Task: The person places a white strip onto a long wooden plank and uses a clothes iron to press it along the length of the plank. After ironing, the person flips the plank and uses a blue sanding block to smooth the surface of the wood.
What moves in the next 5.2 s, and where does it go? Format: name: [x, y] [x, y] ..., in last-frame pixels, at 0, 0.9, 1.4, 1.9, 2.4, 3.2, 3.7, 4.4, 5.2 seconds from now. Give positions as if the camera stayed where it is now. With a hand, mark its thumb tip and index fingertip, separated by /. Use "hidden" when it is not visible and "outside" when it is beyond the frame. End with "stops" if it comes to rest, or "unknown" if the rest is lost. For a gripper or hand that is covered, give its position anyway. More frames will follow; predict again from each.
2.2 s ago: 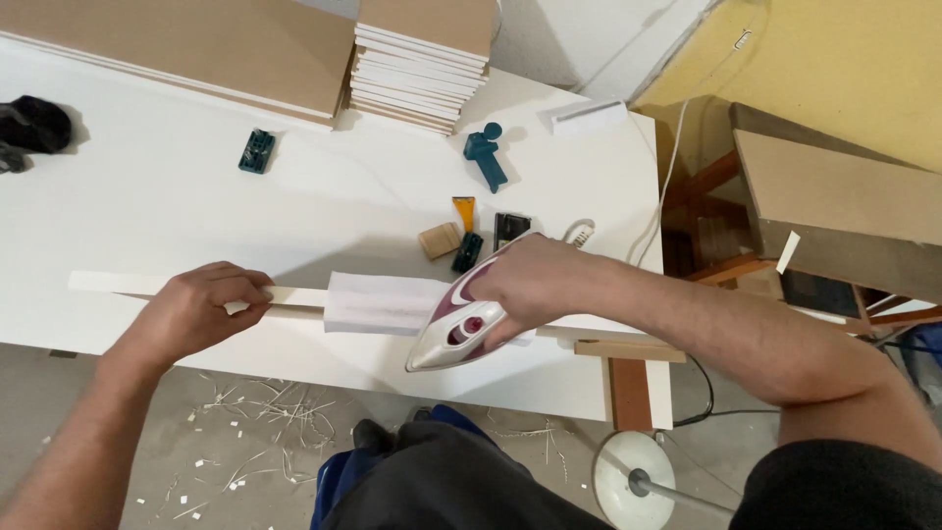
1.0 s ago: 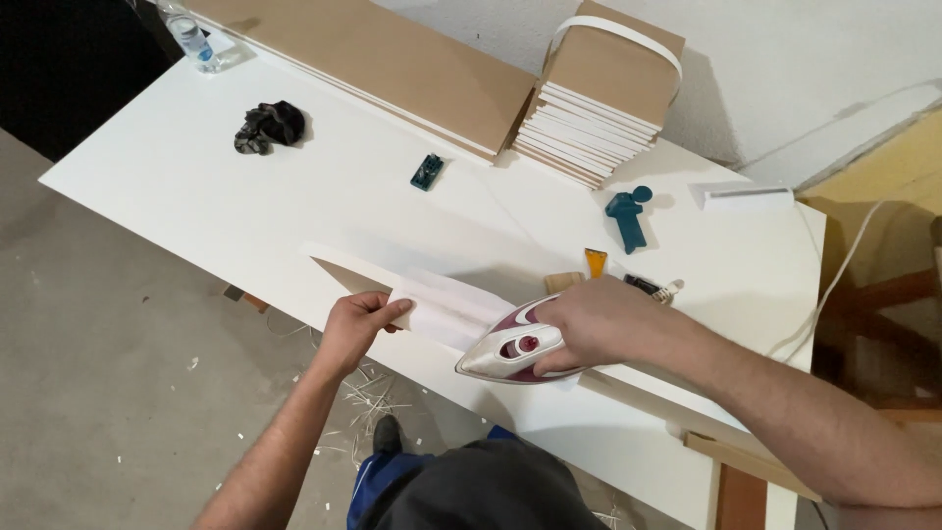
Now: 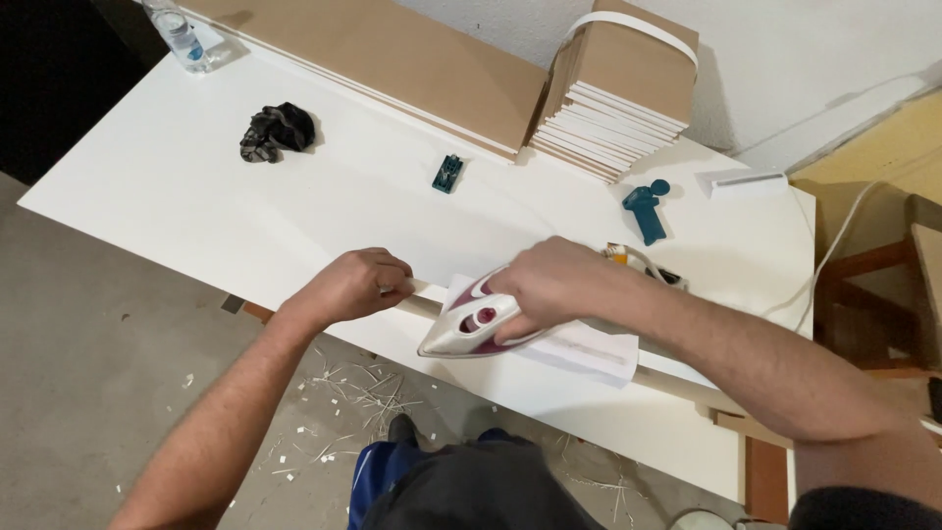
white and purple clothes iron: [489, 312] [536, 336] [501, 327] [567, 339] [511, 323] [599, 350] [524, 324] [427, 296] [371, 285]
folded white paper sheet: [542, 333] [542, 333] [542, 333] [542, 333] [542, 333] [536, 334] [461, 307] [450, 314] [450, 314]
left hand: [402, 294]/[401, 296] [399, 293]/[396, 297] [396, 296]/[395, 300] [398, 293]/[397, 298] [397, 296]/[397, 301] [452, 316]/[447, 322] [390, 291]/[388, 298] [337, 291]/[362, 286] [368, 308]/[366, 293]
right hand: [497, 347]/[507, 308] [548, 375]/[562, 335] [511, 362]/[521, 323] [576, 376]/[586, 338] [520, 354]/[530, 318] [608, 387]/[622, 351] [531, 360]/[540, 321] [430, 327]/[444, 291] [375, 313]/[385, 278]

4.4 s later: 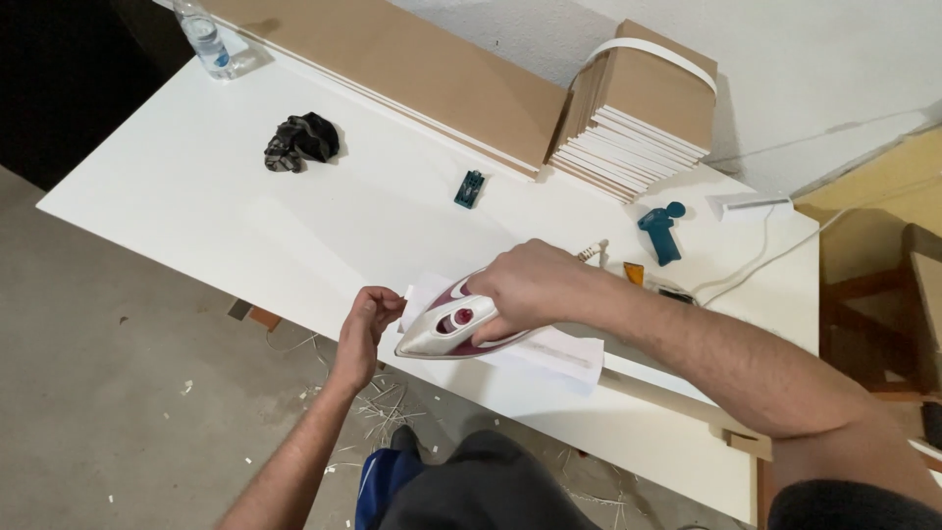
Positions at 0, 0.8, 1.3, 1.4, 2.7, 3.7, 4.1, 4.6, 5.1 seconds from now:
white and purple clothes iron: [471, 314] [417, 301] [513, 334] [518, 335] [474, 312] [498, 315] [469, 307] [483, 313] [541, 333]
folded white paper sheet: [503, 333] [503, 333] [503, 333] [503, 333] [503, 333] [492, 322] [496, 336] [491, 318] [538, 337]
left hand: [370, 303]/[392, 298] [395, 320]/[393, 305] [402, 311]/[408, 309] [413, 313]/[413, 315] [398, 324]/[408, 319] [408, 317]/[410, 323] [406, 322]/[407, 326] [404, 322]/[400, 324] [456, 342]/[455, 335]
right hand: [476, 344]/[487, 308] [423, 329]/[430, 294] [520, 372]/[535, 333] [526, 373]/[541, 332] [451, 312]/[488, 294] [477, 315]/[515, 302] [444, 305]/[480, 292] [460, 314]/[491, 296] [522, 336]/[547, 316]

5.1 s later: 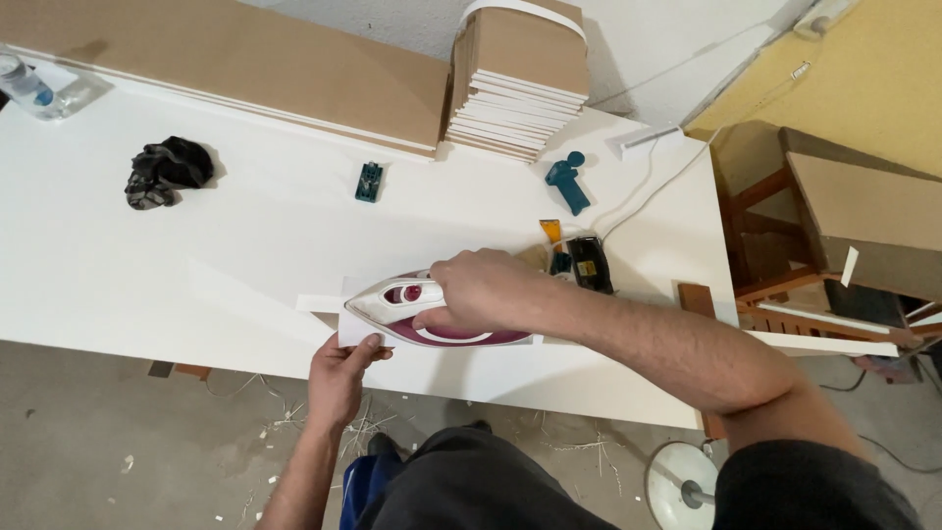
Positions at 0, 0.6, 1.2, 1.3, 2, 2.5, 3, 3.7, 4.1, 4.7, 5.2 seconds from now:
white and purple clothes iron: [439, 309] [537, 320] [629, 326] [643, 327] [713, 333] [789, 336] [821, 340] [888, 334] [916, 332] outside outside
folded white paper sheet: [437, 314] [518, 322] [587, 326] [600, 327] [656, 331] [725, 333] [757, 338] [808, 332] [840, 333] [877, 332] [914, 337]
left hand: [375, 339]/[373, 333] [448, 344]/[446, 336] [509, 348]/[506, 342] [520, 348]/[518, 342] [575, 348]/[570, 342] [638, 353]/[631, 348] [675, 353]/[667, 347] [727, 349]/[718, 345] [759, 348]/[748, 344] [804, 347]/[789, 341] [843, 346]/[828, 343]
right hand: [416, 317]/[444, 291] [508, 331]/[528, 307] [588, 335]/[602, 313] [603, 334]/[613, 312] [668, 338]/[675, 318] [740, 343]/[739, 320] [776, 337]/[774, 316] [842, 334]/[830, 312] [869, 330]/[856, 312] [901, 331]/[888, 317] [932, 336]/[919, 321]

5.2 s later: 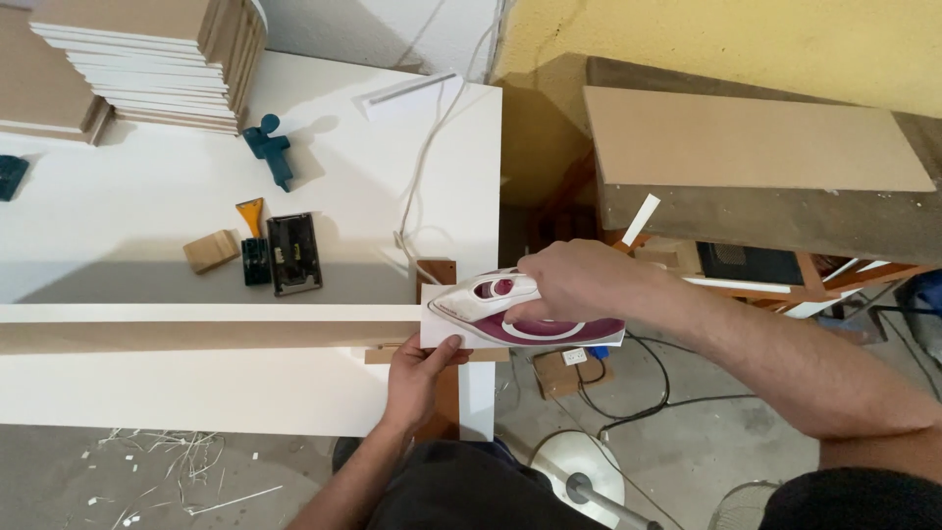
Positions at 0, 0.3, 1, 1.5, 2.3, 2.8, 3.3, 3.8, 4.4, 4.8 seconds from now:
white and purple clothes iron: [527, 309] [541, 309] [627, 128] [489, 91] [423, 115] [402, 147] stops
folded white paper sheet: [518, 317] [527, 319] [451, 165] [382, 135] [387, 168] [351, 161] stops
small wooden block: [212, 250] [212, 250] [212, 250] [212, 250] [212, 250] [216, 239] [253, 197] [500, 265] [402, 299] [186, 302]
left hand: [460, 333]/[458, 330] [473, 338]/[470, 334] [410, 97]/[392, 114] [326, 134]/[324, 139] [338, 163]/[337, 173] [219, 254]/[218, 226] [249, 229]/[246, 191] [271, 344]/[269, 248] [170, 313]/[180, 258] [191, 304]/[200, 264]
right hand: [513, 315]/[533, 293] [527, 317]/[544, 295] [612, 111]/[643, 127] [503, 128]/[521, 125] [432, 146]/[449, 153] [412, 179]/[431, 181] [363, 210]/[372, 186] [480, 297]/[479, 243] [400, 330]/[407, 287] [205, 333]/[209, 279]

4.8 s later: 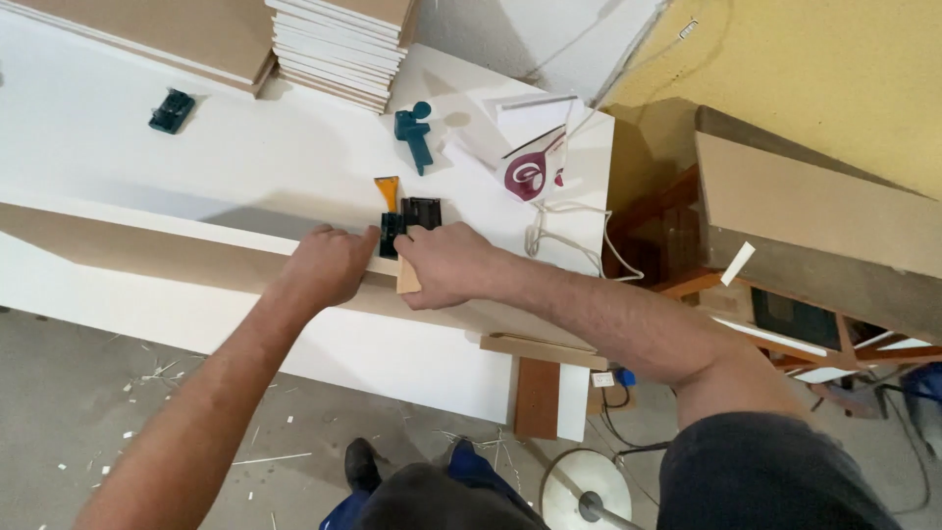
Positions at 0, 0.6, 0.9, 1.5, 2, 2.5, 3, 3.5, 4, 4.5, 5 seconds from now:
small wooden block: [411, 274] [664, 337] [680, 328] [499, 294] [242, 260] [400, 302] [316, 272] [70, 232] outside [56, 258] [362, 298]
left hand: [357, 273]/[369, 238] [306, 277]/[324, 236] [293, 283]/[308, 239] [199, 263]/[206, 218] [198, 271]/[197, 227] [180, 268]/[183, 226] [11, 234]/[11, 177] [24, 249]/[22, 219] [79, 262]/[85, 240] [8, 244]/[14, 228] [12, 250]/[18, 241]
right hand: [413, 304]/[408, 255] [664, 363]/[671, 321] [690, 359]/[683, 312] [494, 327]/[492, 279] [202, 289]/[226, 243] [368, 326]/[381, 275] [280, 296]/[301, 252] outside/[53, 211] outside [6, 267]/[43, 220] [324, 316]/[357, 274]

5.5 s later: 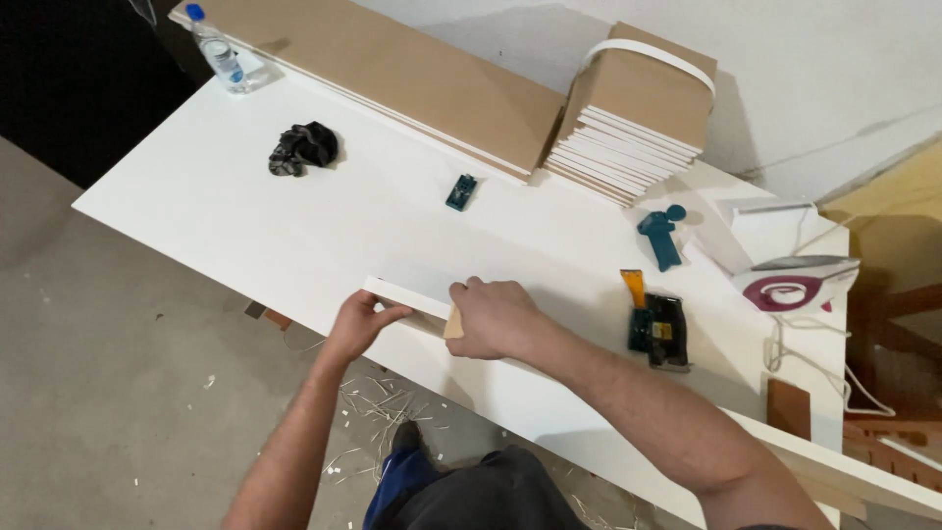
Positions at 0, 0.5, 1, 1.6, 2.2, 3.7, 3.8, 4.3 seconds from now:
small wooden block: [456, 321] [360, 264] [485, 264] [570, 263] stops
teal end cutter with round knob: [661, 236] [661, 236] [661, 236] [641, 226] [375, 344] [373, 283] [367, 279] hidden
left hand: [411, 319]/[404, 299] [396, 323]/[393, 302] [355, 298]/[384, 298] [346, 308]/[365, 306] [344, 271]/[375, 278] [380, 266]/[378, 279] [375, 280]/[371, 270] unknown
right hand: [451, 345]/[460, 300] [351, 286]/[377, 248] [554, 278]/[571, 267] [640, 253]/[655, 245] [395, 363]/[400, 332] [385, 306]/[406, 300] [366, 313]/[403, 293] [381, 367]/[422, 285]

